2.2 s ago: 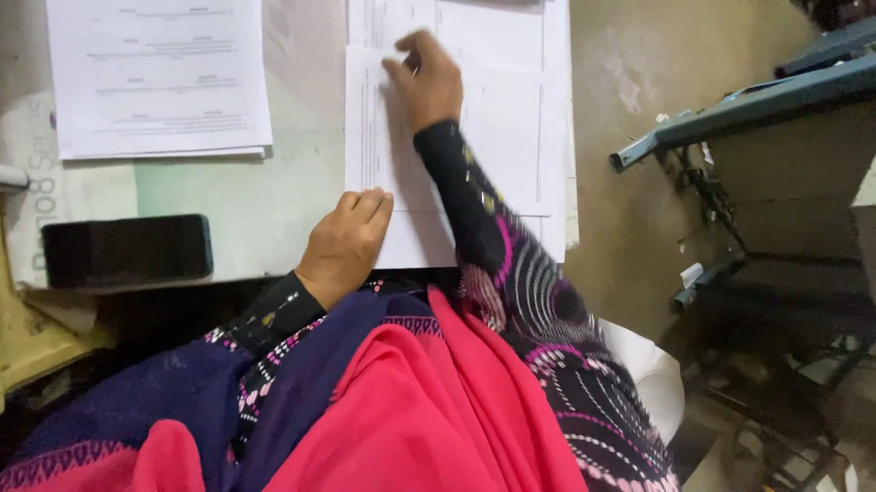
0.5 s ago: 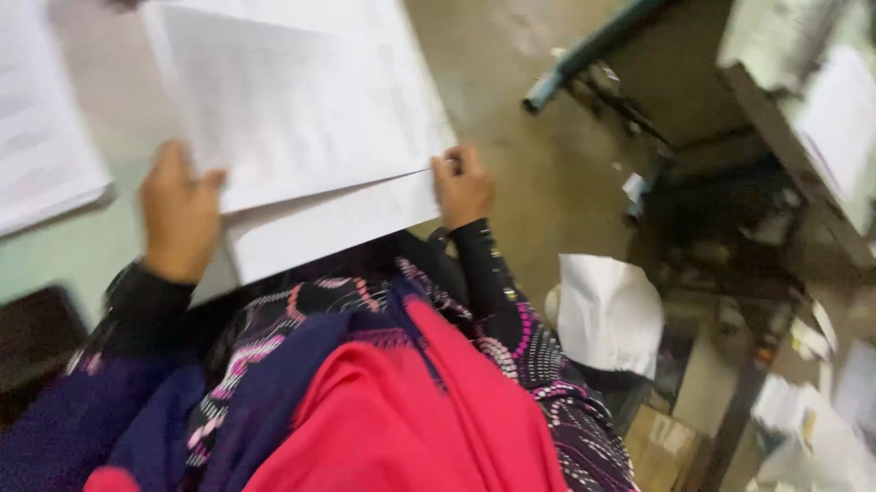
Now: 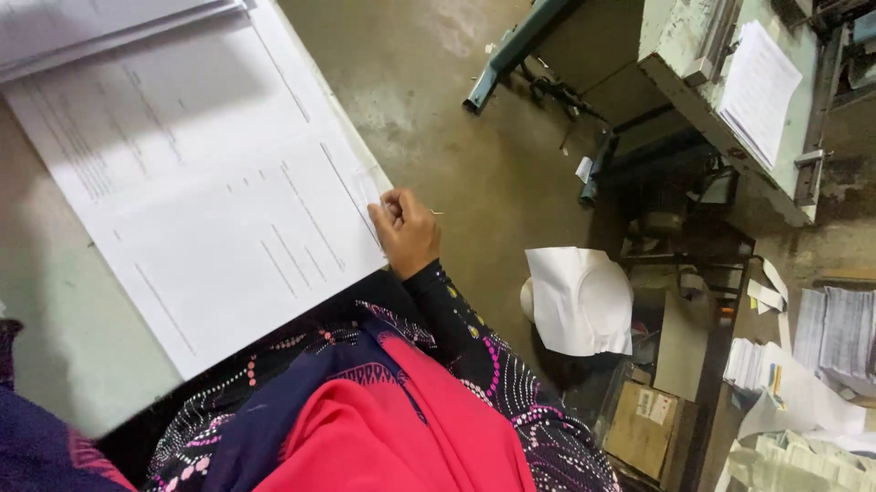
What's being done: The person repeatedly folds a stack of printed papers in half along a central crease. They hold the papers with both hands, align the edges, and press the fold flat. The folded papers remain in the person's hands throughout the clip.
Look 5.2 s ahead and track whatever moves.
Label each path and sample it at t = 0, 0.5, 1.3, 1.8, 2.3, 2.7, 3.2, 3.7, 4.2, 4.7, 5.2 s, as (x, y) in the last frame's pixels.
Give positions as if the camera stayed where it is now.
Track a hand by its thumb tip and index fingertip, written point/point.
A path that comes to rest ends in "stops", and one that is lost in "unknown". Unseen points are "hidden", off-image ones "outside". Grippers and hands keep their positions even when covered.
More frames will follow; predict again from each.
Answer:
printed paper sheet: (122, 93) (50, 17) hidden hidden hidden hidden hidden hidden hidden hidden hidden
printed paper sheet: (205, 175) (205, 175) (226, 200) (223, 206) (228, 207) (228, 200) (249, 262) (257, 280) (256, 276) (245, 229) (229, 226)
small clear plastic ruler: (367, 194) (368, 194) (370, 205) (368, 204) (368, 204) (366, 209) (416, 205) (388, 221) (389, 217) (394, 194) (378, 178)
right hand: (371, 207)/(387, 204) (370, 210)/(385, 205) (378, 213)/(389, 211) (378, 215)/(387, 214) (377, 216)/(387, 214) (374, 222)/(384, 217) (407, 220)/(413, 210) (365, 234)/(378, 221) (377, 227)/(385, 222) (360, 217)/(383, 200) (354, 218)/(375, 196)

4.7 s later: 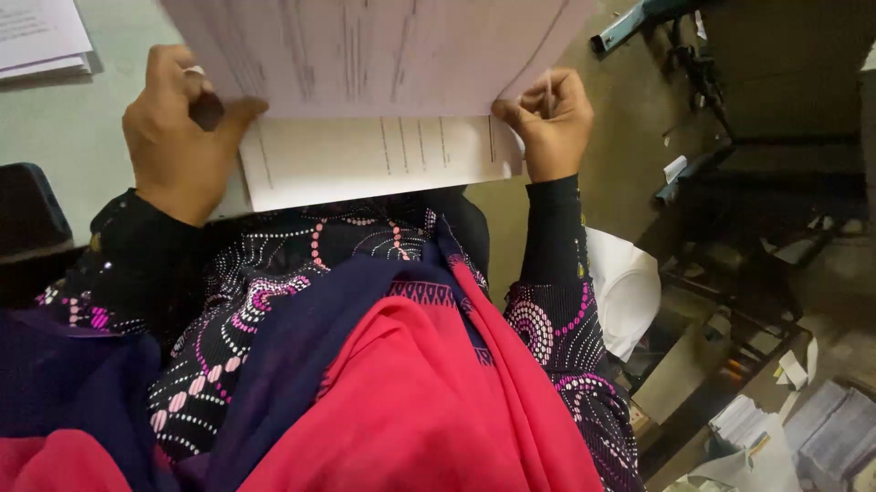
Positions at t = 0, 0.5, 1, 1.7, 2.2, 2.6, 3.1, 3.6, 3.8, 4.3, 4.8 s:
printed paper sheet: (381, 57) (369, 43) (365, 31) (375, 27) (367, 34) (357, 5) outside (360, 5) outside (363, 11) outside
small clear plastic ruler: (549, 93) (545, 64) (508, 61) (530, 75) (433, 87) (307, 106) outside (501, 21) (500, 23) (488, 48) (504, 62)
left hand: (263, 101)/(199, 74) (252, 102)/(195, 45) (307, 136)/(323, 120) (262, 146)/(271, 120) (255, 147)/(266, 122) (247, 144)/(260, 115) (231, 146)/(247, 115) (229, 117)/(210, 67) (233, 117)/(214, 70) (229, 107)/(211, 73) outside
right hand: (494, 104)/(534, 95) (490, 101)/(529, 86) (482, 103)/(509, 76) (515, 115)/(538, 83) (447, 111)/(448, 97) (331, 114)/(326, 97) outside (500, 47)/(507, 51) (498, 55)/(507, 58) (488, 66)/(498, 71) (523, 73)/(520, 81)

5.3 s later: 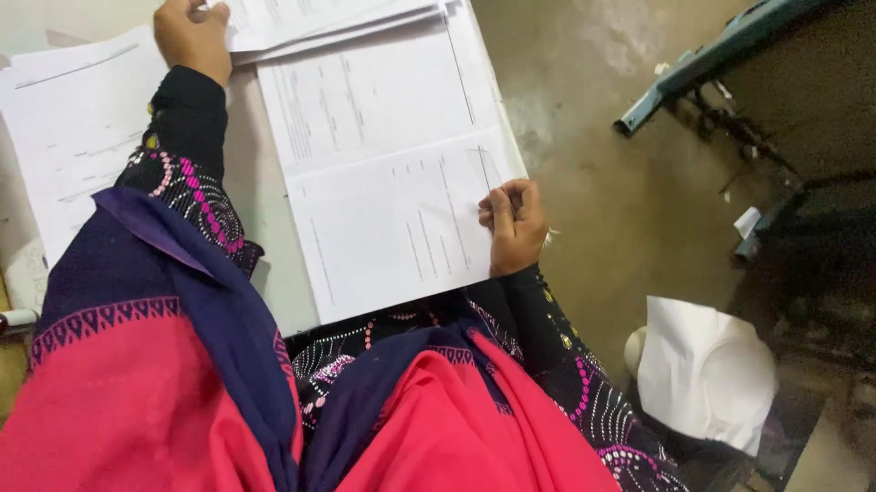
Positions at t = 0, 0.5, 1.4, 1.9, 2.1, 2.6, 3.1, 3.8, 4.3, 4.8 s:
printed paper sheet: (390, 157) (384, 167) (393, 168) (390, 236) (390, 237) (389, 236) (370, 199) (360, 167) (363, 165) (375, 178)
small clear plastic ruler: (487, 169) (482, 176) (489, 181) (525, 219) (511, 219) (508, 212) (517, 180) (507, 160) (496, 160) (486, 174)
left hand: (224, 5)/(213, 7) (276, 228)/(287, 218) (317, 213)/(332, 192) (322, 273)/(341, 262) (326, 273)/(344, 264) (322, 271)/(338, 262) (323, 242)/(279, 248) (317, 237)/(316, 216) (359, 252)/(396, 227) (378, 256)/(392, 237)
right hand: (497, 190)/(498, 198) (496, 194)/(493, 198) (494, 203)/(499, 187) (510, 229)/(510, 214) (497, 218)/(505, 219) (495, 210)/(505, 213) (507, 198)/(513, 187) (489, 199)/(517, 186) (469, 206)/(507, 180) (484, 196)/(486, 180)

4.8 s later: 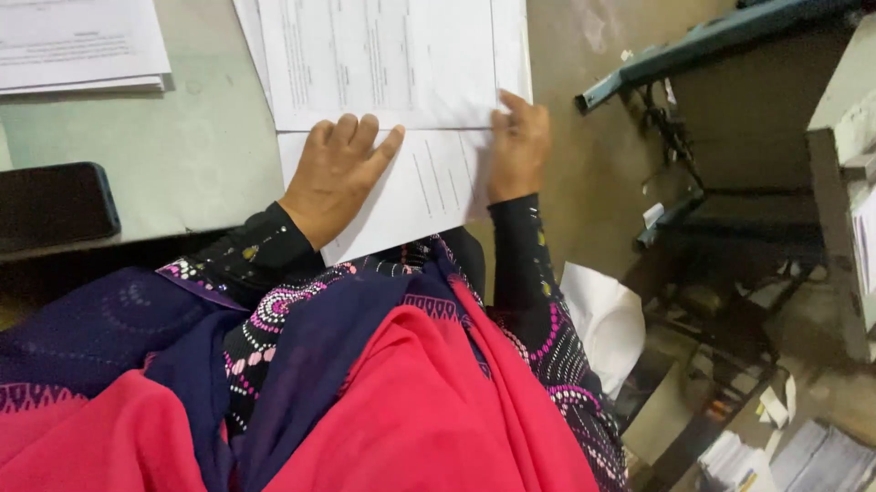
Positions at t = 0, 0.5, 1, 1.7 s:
small clear plastic ruler: (504, 90) (516, 113) (427, 108) (386, 110)
left hand: (372, 153)/(396, 133) (373, 154)/(398, 132) (259, 111)/(322, 73) (294, 122)/(294, 56)
right hand: (496, 114)/(501, 97) (517, 138)/(528, 130) (441, 127)/(440, 112) (400, 134)/(399, 117)

